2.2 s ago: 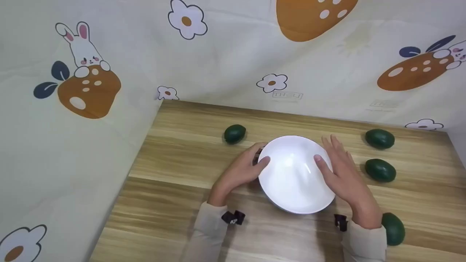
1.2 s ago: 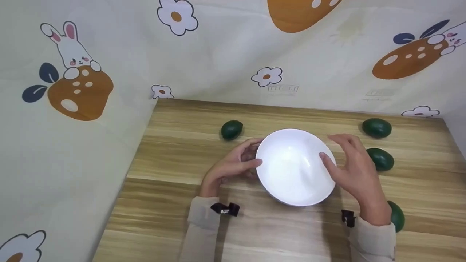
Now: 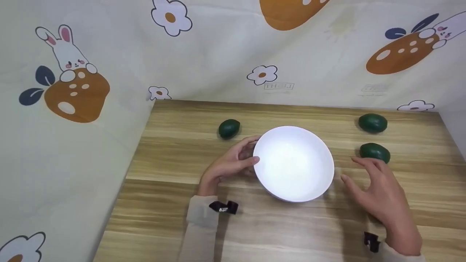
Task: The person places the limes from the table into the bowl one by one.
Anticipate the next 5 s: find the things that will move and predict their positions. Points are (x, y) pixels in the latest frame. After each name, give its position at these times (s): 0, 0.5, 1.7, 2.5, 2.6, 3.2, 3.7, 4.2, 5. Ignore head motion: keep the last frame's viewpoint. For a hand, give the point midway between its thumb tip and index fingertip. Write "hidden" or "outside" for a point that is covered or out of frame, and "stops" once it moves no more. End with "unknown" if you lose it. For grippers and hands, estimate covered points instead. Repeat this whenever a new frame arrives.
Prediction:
dark green lime: (389, 208) (389, 208) (389, 208) (386, 208) (385, 208) (382, 203) (374, 198) (368, 194) (368, 183)
right hand: (345, 171) (352, 180) (366, 198) (379, 206) (379, 206) (377, 202) (369, 196) (362, 192) (361, 182)

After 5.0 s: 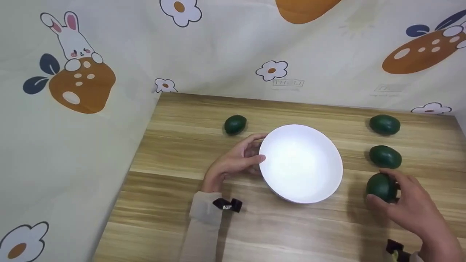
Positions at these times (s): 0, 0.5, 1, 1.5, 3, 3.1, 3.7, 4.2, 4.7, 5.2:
dark green lime: (382, 188) (377, 175) (374, 169) (372, 165) (363, 158) (361, 157) (357, 157) (356, 155) (354, 152) (352, 151)
right hand: (370, 185) (366, 173) (365, 168) (363, 163) (356, 158) (355, 157) (350, 157) (348, 155) (346, 153) (344, 153)

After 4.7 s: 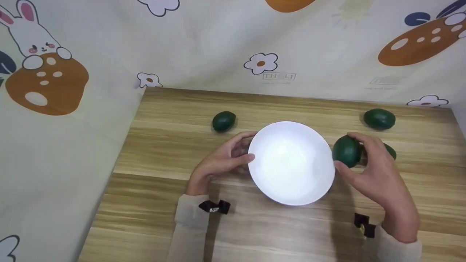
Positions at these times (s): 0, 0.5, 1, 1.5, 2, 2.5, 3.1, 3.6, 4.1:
dark green lime: (347, 151) (344, 150) (337, 150) (333, 150) (327, 150) (326, 150) (319, 151) (315, 151) (307, 152)
right hand: (339, 152) (337, 151) (328, 150) (325, 149) (319, 151) (316, 151) (309, 152) (306, 153) (299, 153)

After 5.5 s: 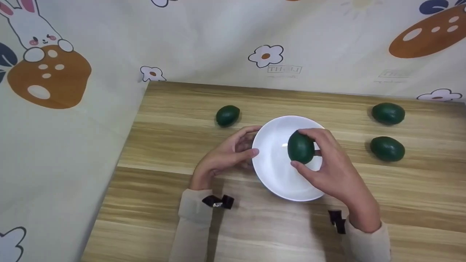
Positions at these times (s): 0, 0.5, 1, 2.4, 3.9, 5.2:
dark green lime: (301, 148) (300, 148) (303, 167) stops
right hand: (293, 151) (291, 152) (293, 151) (308, 146) (332, 140) (359, 139)

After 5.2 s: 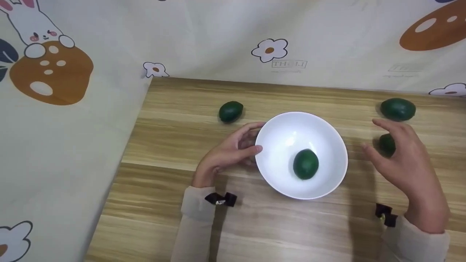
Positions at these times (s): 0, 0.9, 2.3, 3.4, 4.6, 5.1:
right hand: (366, 136) (371, 134) (381, 135) (387, 137) (392, 141) (391, 142)

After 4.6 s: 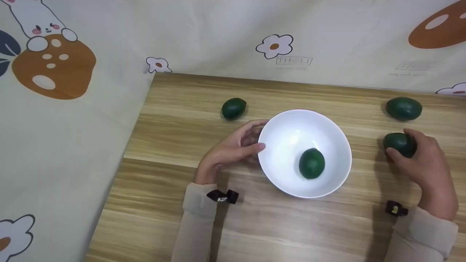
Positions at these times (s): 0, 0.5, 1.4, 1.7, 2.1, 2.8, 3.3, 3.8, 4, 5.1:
dark green lime: (400, 145) (400, 145) (400, 144) (399, 143) (395, 143) (387, 139) (385, 135) stops
right hand: (397, 141) (396, 142) (396, 140) (395, 139) (391, 139) (382, 134) (380, 131) stops

